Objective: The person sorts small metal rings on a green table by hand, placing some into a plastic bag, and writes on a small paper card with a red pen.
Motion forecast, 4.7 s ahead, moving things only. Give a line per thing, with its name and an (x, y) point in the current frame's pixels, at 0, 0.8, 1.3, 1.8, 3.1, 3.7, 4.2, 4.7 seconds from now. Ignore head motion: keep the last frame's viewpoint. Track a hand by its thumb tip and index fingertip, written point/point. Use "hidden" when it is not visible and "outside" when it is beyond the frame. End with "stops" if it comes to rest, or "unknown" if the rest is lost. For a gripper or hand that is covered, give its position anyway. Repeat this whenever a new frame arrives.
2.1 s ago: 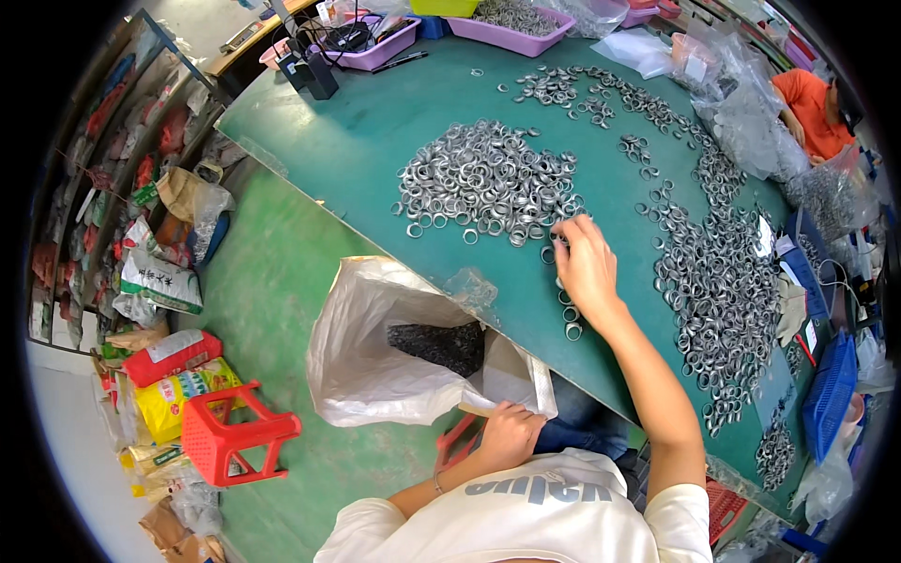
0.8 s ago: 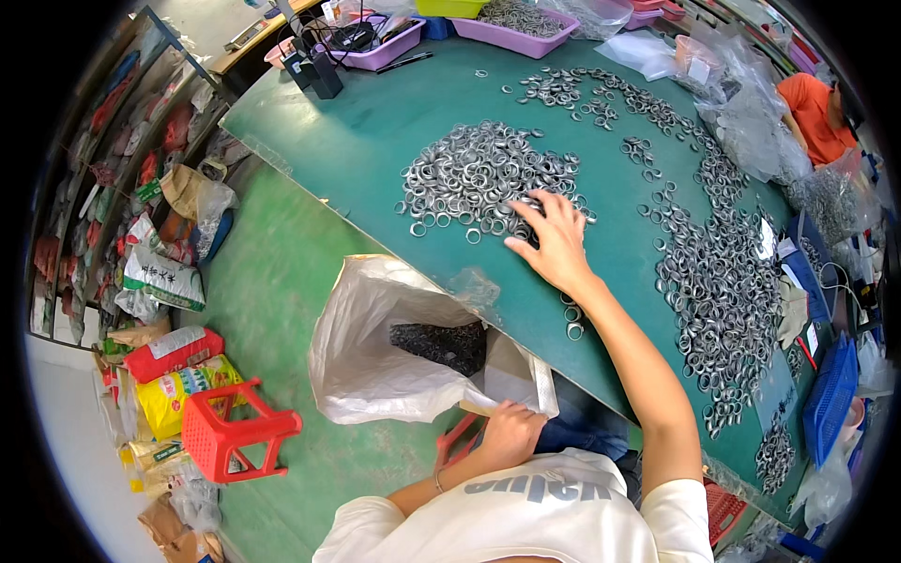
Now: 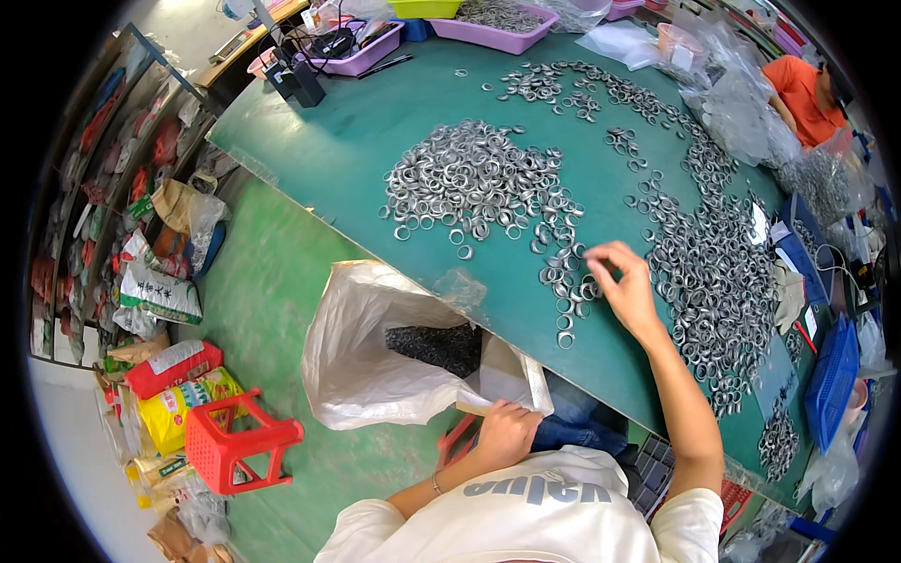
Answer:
small metal ring: hidden hidden hidden hidden (578, 286) (577, 298) (483, 332) hidden
right hand: (594, 266)/(589, 254) (562, 285)/(554, 285) (584, 302)/(585, 288) (598, 292)/(594, 278) (579, 286)/(578, 278) (574, 299)/(576, 297) (501, 336)/(494, 328) (567, 274)/(573, 269)

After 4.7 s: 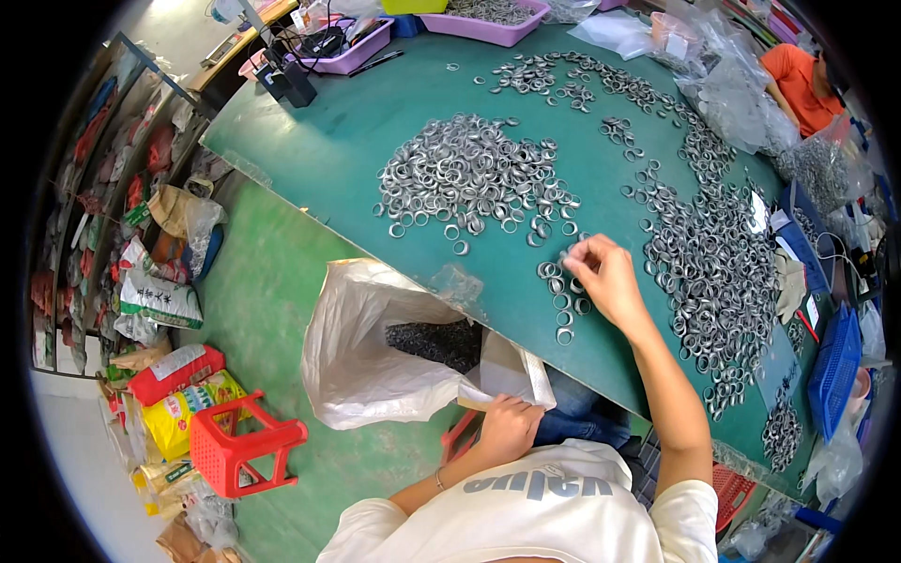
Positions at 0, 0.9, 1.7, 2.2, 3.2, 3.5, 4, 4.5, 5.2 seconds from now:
small metal ring: hidden (588, 253) (531, 309) hidden hidden hidden hidden hidden hidden
small metal ring: hidden hidden hidden hidden (582, 268) (581, 286) (494, 336) hidden hidden
small metal ring: hidden hidden hidden hidden hidden hidden (583, 309) (591, 308) (568, 336)
right hand: (565, 267)/(572, 262) (596, 249)/(598, 243) (536, 307)/(535, 299) (542, 270)/(563, 262) (587, 273)/(588, 270) (594, 291)/(589, 285) (516, 345)/(511, 333) (594, 308)/(597, 300) (574, 343)/(571, 326)

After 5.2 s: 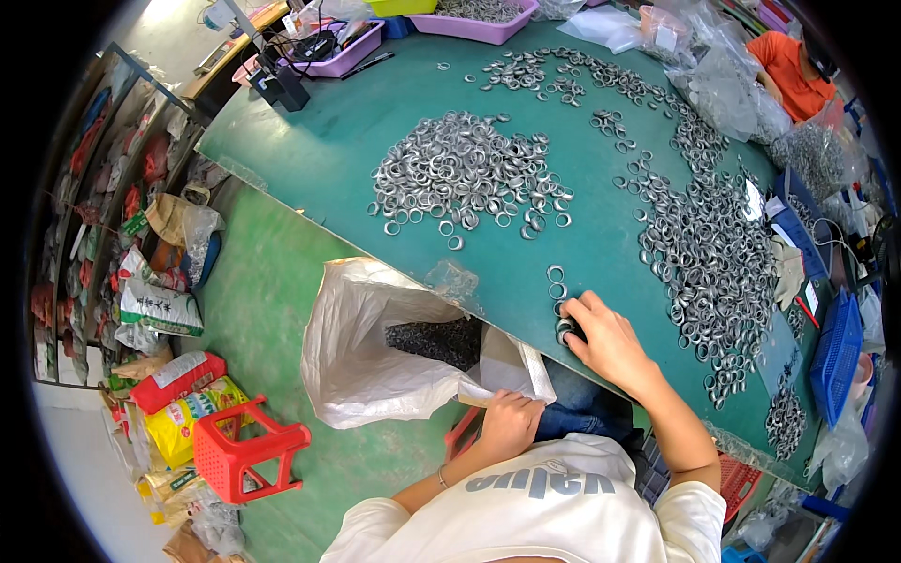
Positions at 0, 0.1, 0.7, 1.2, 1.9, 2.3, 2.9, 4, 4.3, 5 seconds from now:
white woven sack: (412, 346) (413, 346) (408, 342) (393, 344) (393, 344) (393, 344) (412, 343) stops
bunch of metal rings: (538, 190) (538, 190) (532, 193) (529, 177) (568, 270) stops
small metal ring: hidden hidden hidden hidden hidden hidden hidden (586, 276) (560, 302) hidden
left hand: (541, 409)/(539, 410) (542, 410)/(539, 411) (541, 411)/(542, 407) (536, 340)/(526, 305) (563, 301)/(558, 258) (542, 321)/(538, 293) (532, 407)/(525, 402) (534, 409)/(532, 407) stops
right hand: (571, 335)/(567, 318) (570, 336)/(571, 319) (527, 209)/(528, 186) (519, 186)/(520, 163) (564, 276)/(559, 249) (616, 253)/(608, 235) (604, 267)/(601, 252) (587, 279)/(591, 266) (566, 298)/(557, 303) (587, 244)/(591, 241)

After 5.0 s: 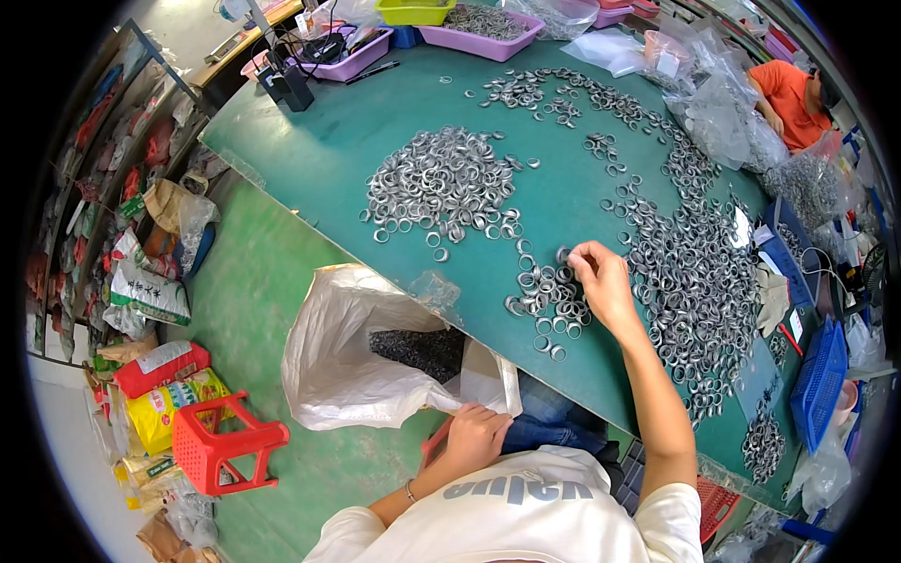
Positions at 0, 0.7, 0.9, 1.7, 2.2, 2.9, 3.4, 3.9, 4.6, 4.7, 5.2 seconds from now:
small metal ring: hidden hidden hidden hidden (550, 297) (481, 348) hidden hidden hidden hidden hidden
right hand: (568, 263)/(573, 261) (556, 279)/(549, 264) (552, 277)/(543, 268) (562, 307)/(564, 300) (547, 303)/(553, 300) (493, 355)/(492, 346) (555, 272)/(555, 262) (552, 293)/(554, 283) (510, 306)/(512, 295) (525, 288)/(531, 278) (534, 278)/(539, 283)

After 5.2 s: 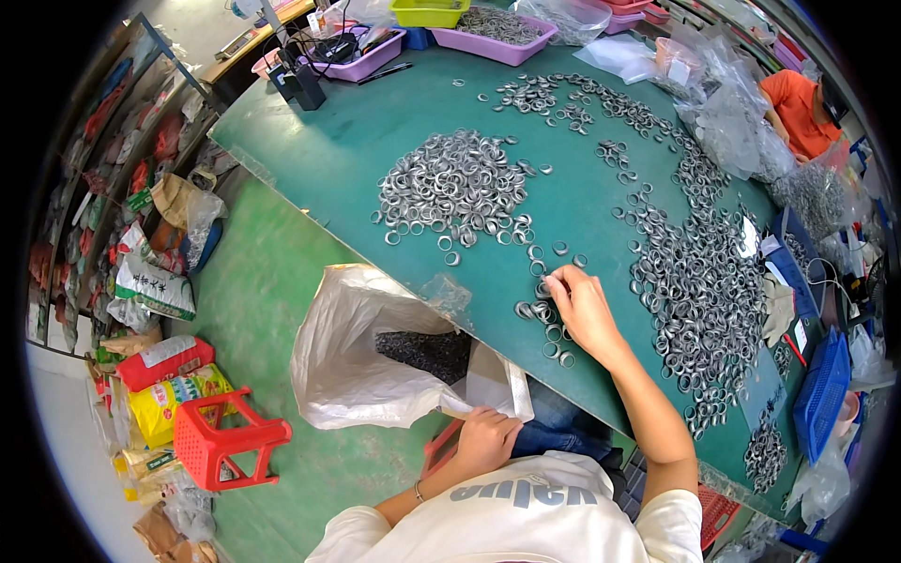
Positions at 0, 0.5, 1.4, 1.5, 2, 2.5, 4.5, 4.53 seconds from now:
small metal ring: (546, 284) (543, 292) (480, 344) (462, 358) hidden hidden hidden hidden
small metal ring: hidden hidden hidden hidden (554, 301) (527, 317) hidden hidden
right hand: (546, 284)/(550, 289) (545, 300)/(542, 292) (490, 352)/(493, 341) (489, 353)/(491, 341) (555, 312)/(560, 305) (527, 328)/(533, 322) (552, 362)/(556, 350) (550, 361)/(555, 350)

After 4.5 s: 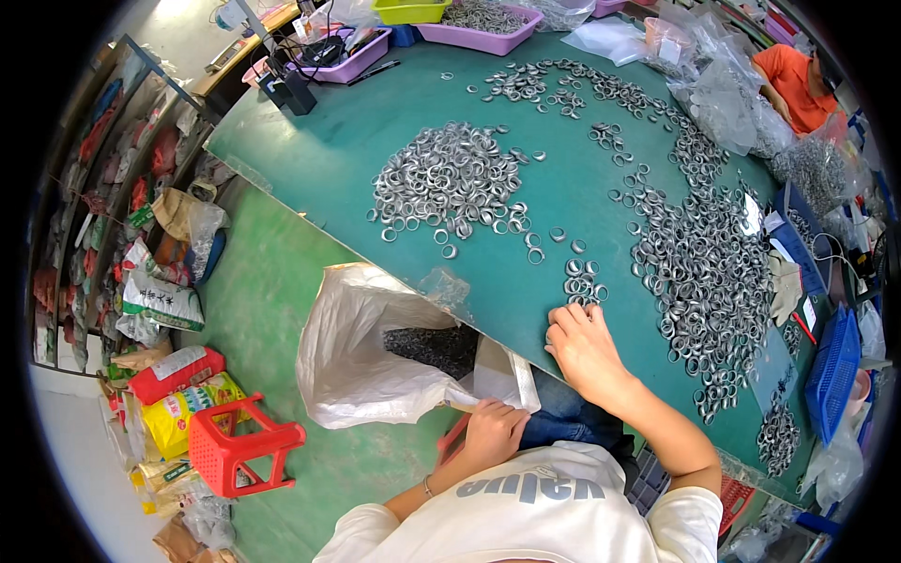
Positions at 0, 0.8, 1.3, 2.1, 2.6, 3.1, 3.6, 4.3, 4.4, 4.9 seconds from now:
small metal ring: hidden hidden (573, 349) (546, 317) hidden hidden hidden hidden hidden hidden
small metal ring: hidden hidden hidden hidden hidden (595, 294) (557, 309) hidden hidden hidden
right hand: (553, 349)/(556, 338) (532, 339)/(537, 327) (565, 359)/(571, 348) (552, 332)/(556, 321) (588, 319)/(582, 306) (605, 313)/(598, 300) (559, 324)/(563, 315) (591, 320)/(598, 314) (584, 323)/(590, 315) (588, 315)/(591, 307)

